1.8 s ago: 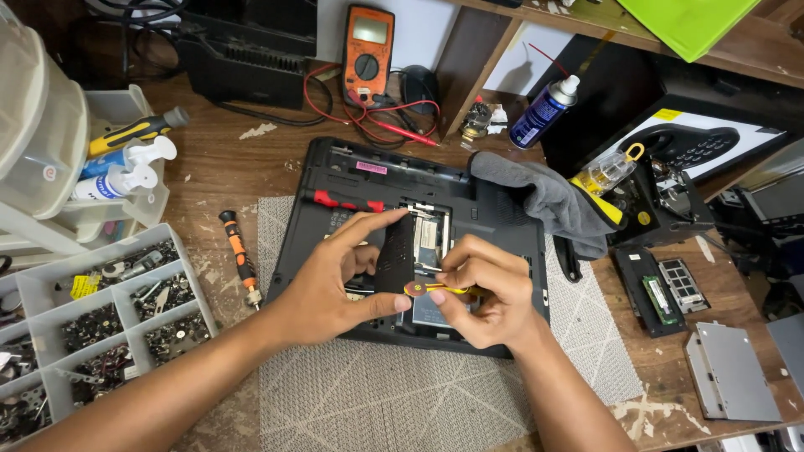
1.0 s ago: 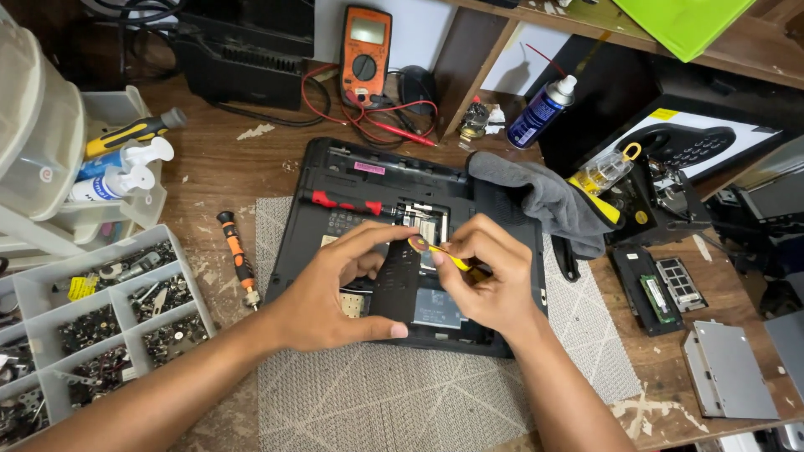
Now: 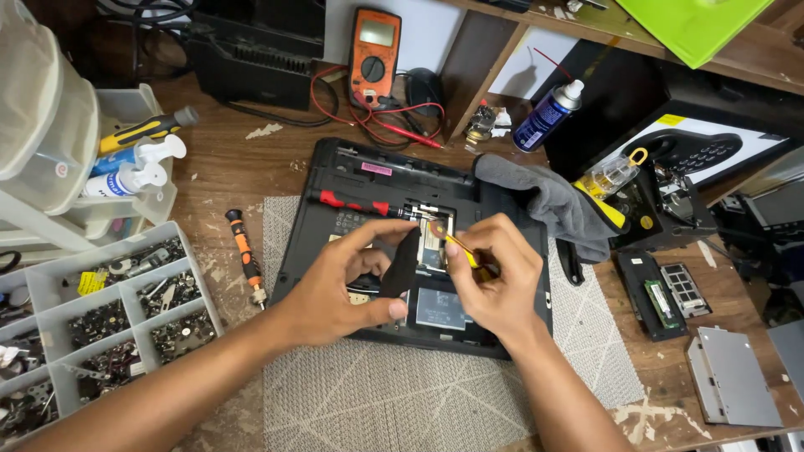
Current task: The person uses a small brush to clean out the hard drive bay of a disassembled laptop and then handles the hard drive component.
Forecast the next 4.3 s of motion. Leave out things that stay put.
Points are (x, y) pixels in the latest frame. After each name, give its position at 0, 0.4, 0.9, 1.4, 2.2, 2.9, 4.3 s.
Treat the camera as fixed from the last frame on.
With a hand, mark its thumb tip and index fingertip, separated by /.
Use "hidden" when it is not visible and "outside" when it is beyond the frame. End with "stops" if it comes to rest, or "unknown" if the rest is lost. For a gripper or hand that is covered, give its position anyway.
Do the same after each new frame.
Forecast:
black vented laptop cover panel: (401, 266) (404, 263) (407, 260) (406, 255) (406, 255) (416, 254) (413, 271)
small yellow-handled brush: (460, 246) (460, 268) (465, 267) (458, 317) (461, 317) (489, 290) (453, 256)
left hand: (409, 318)/(414, 223) (409, 311)/(410, 221) (405, 311)/(404, 216) (413, 311)/(403, 211) (415, 308)/(401, 209) (417, 310)/(407, 205) (418, 298)/(424, 240)
right hand: (451, 239)/(454, 248) (413, 282)/(434, 229) (396, 293)/(443, 214) (403, 287)/(424, 273) (408, 285)/(428, 270) (427, 280)/(447, 251) (460, 254)/(427, 235)

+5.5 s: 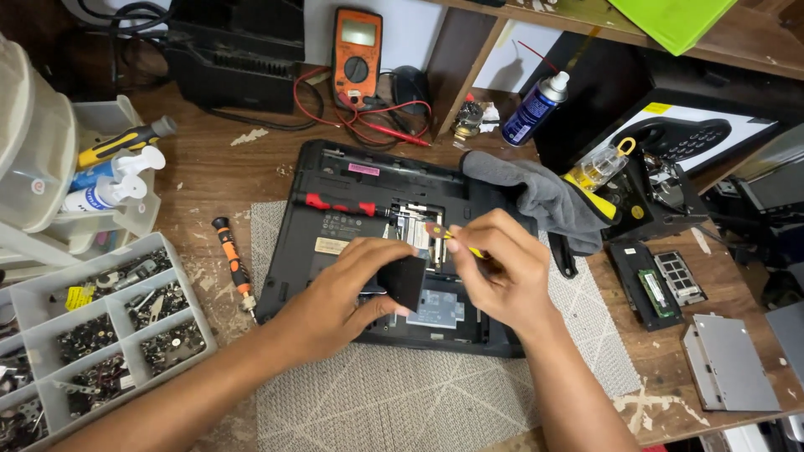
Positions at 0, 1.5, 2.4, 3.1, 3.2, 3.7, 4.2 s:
black vented laptop cover panel: (402, 280) (397, 265) (397, 269) (384, 242) (380, 243) (370, 269) (372, 273)
small yellow-handled brush: (460, 242) (462, 263) (452, 258) (442, 242) (436, 253) (420, 257) (418, 256)
left hand: (399, 303)/(411, 251) (401, 296)/(407, 243) (404, 297)/(409, 243) (388, 277)/(382, 202) (386, 275)/(390, 205) (352, 247)/(400, 225) (357, 248)/(402, 233)
right hand: (453, 232)/(448, 247) (450, 257)/(455, 274) (435, 254)/(446, 272) (442, 241)/(437, 240) (432, 252)/(427, 254) (422, 256)/(420, 260) (418, 253)/(416, 262)

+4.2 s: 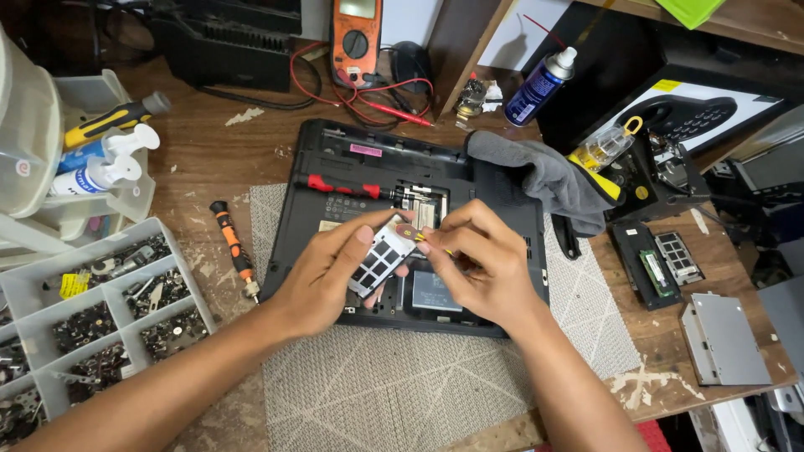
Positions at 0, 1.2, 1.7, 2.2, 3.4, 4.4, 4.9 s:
black vented laptop cover panel: (381, 257) (391, 263) (387, 269) (382, 251) (400, 270) (393, 254) (403, 257)
small yellow-handled brush: (427, 240) (448, 236) (430, 239) (451, 235) (438, 232) (429, 235) (448, 240)
left hand: (366, 232)/(410, 216) (378, 240)/(419, 233) (375, 240)/(415, 232) (363, 229)/(409, 237) (386, 245)/(409, 279) (395, 255)/(428, 222) (416, 303)/(416, 216)
right hand: (427, 237)/(425, 246) (443, 229)/(445, 234) (428, 235)/(434, 249) (444, 226)/(449, 236) (450, 234)/(451, 249) (438, 237)/(439, 249) (437, 234)/(443, 243)

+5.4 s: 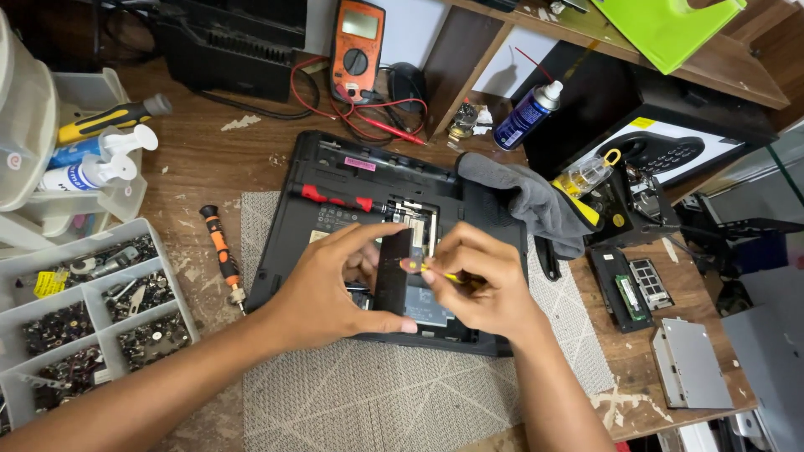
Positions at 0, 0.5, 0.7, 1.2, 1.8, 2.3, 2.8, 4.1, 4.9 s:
black vented laptop cover panel: (393, 271) (399, 295) (396, 292) (386, 261) (389, 267) (394, 276) (384, 271) (381, 257) (385, 245)
small yellow-handled brush: (433, 271) (449, 252) (458, 240) (429, 292) (439, 292) (450, 249) (427, 260) (423, 290) (437, 273)
left hand: (407, 331)/(401, 229) (405, 358)/(414, 251) (407, 354)/(412, 249) (407, 317)/(393, 221) (407, 326)/(392, 225) (406, 330)/(406, 230) (397, 316)/(392, 220) (394, 314)/(391, 209) (369, 262)/(383, 210)
right hand: (423, 268)/(437, 284) (439, 247)/(451, 261) (446, 231)/(453, 241) (414, 291)/(429, 299) (422, 292)/(439, 295) (436, 244)/(441, 251) (417, 255)/(426, 271) (418, 292)/(433, 303) (424, 275)/(445, 286)

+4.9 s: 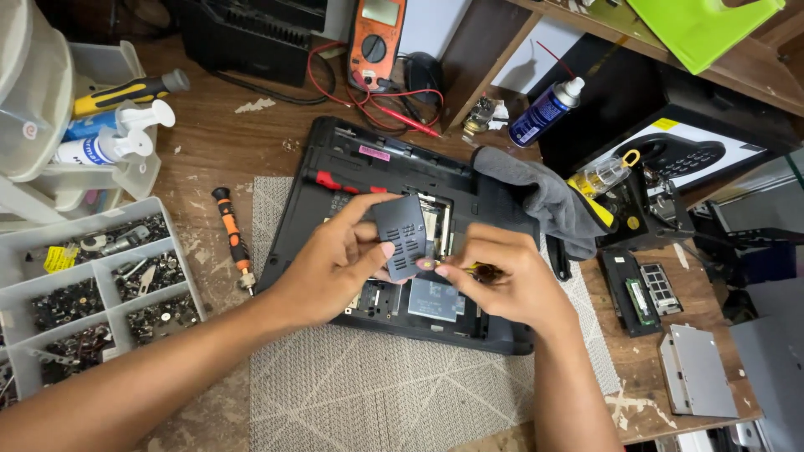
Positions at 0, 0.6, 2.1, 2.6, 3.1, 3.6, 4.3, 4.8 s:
black vented laptop cover panel: (402, 236) (408, 249) (410, 277) (407, 259) (414, 284) (401, 287) (390, 271) (386, 269)
small yellow-handled brush: (452, 267) (457, 270) (433, 265) (459, 260) (433, 261) (447, 278) stops
left hand: (385, 253)/(401, 200) (389, 265)/(408, 207) (407, 285)/(416, 292) (405, 265)/(412, 274) (419, 284)/(427, 293) (411, 292)/(418, 281) (416, 288)/(416, 278) (413, 283)/(416, 268)
right hand: (439, 269)/(460, 281) (442, 270)/(466, 285) (434, 259)/(458, 284) (457, 257)/(483, 278) (433, 258)/(453, 280) (438, 277)/(469, 291) (437, 284)/(467, 298) (439, 282)/(465, 297)

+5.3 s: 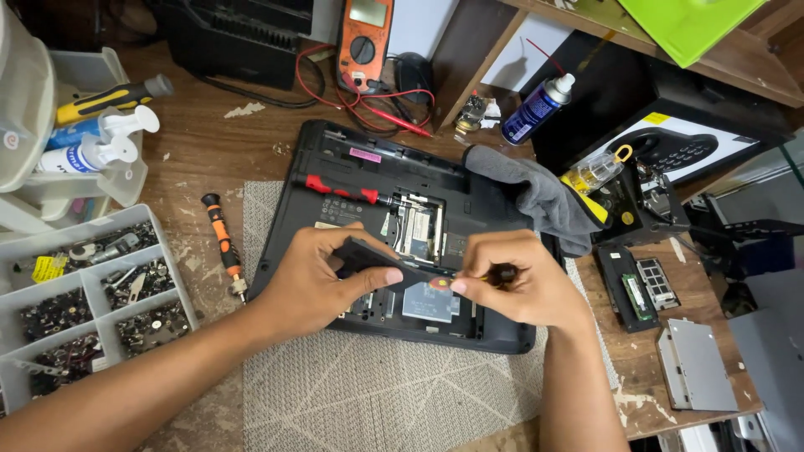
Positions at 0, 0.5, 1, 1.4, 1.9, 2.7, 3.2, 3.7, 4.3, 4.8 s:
black vented laptop cover panel: (383, 262) (387, 284) (386, 296) (376, 264) (392, 270) (392, 274) (388, 274) (386, 273) (386, 285) (393, 277)
small yellow-handled brush: (457, 284) (424, 283) (431, 250) (447, 248) (456, 267) (440, 260) (442, 276) (441, 278) (431, 283) (438, 248)
left hand: (400, 271)/(405, 258) (408, 297)/(408, 286) (401, 312)/(403, 298) (396, 283)/(388, 268) (397, 279)/(394, 289) (402, 283)/(398, 300) (404, 279)/(397, 296) (403, 281)/(398, 296) (412, 297)/(401, 308) (408, 291)/(404, 288)
right hand: (449, 284)/(481, 297) (415, 283)/(443, 297) (429, 248)/(441, 269) (449, 245)/(461, 267) (453, 265)/(477, 282) (440, 263)/(461, 282) (437, 276)/(456, 294) (433, 281)/(458, 296) (425, 283)/(452, 299) (441, 245)/(459, 271)

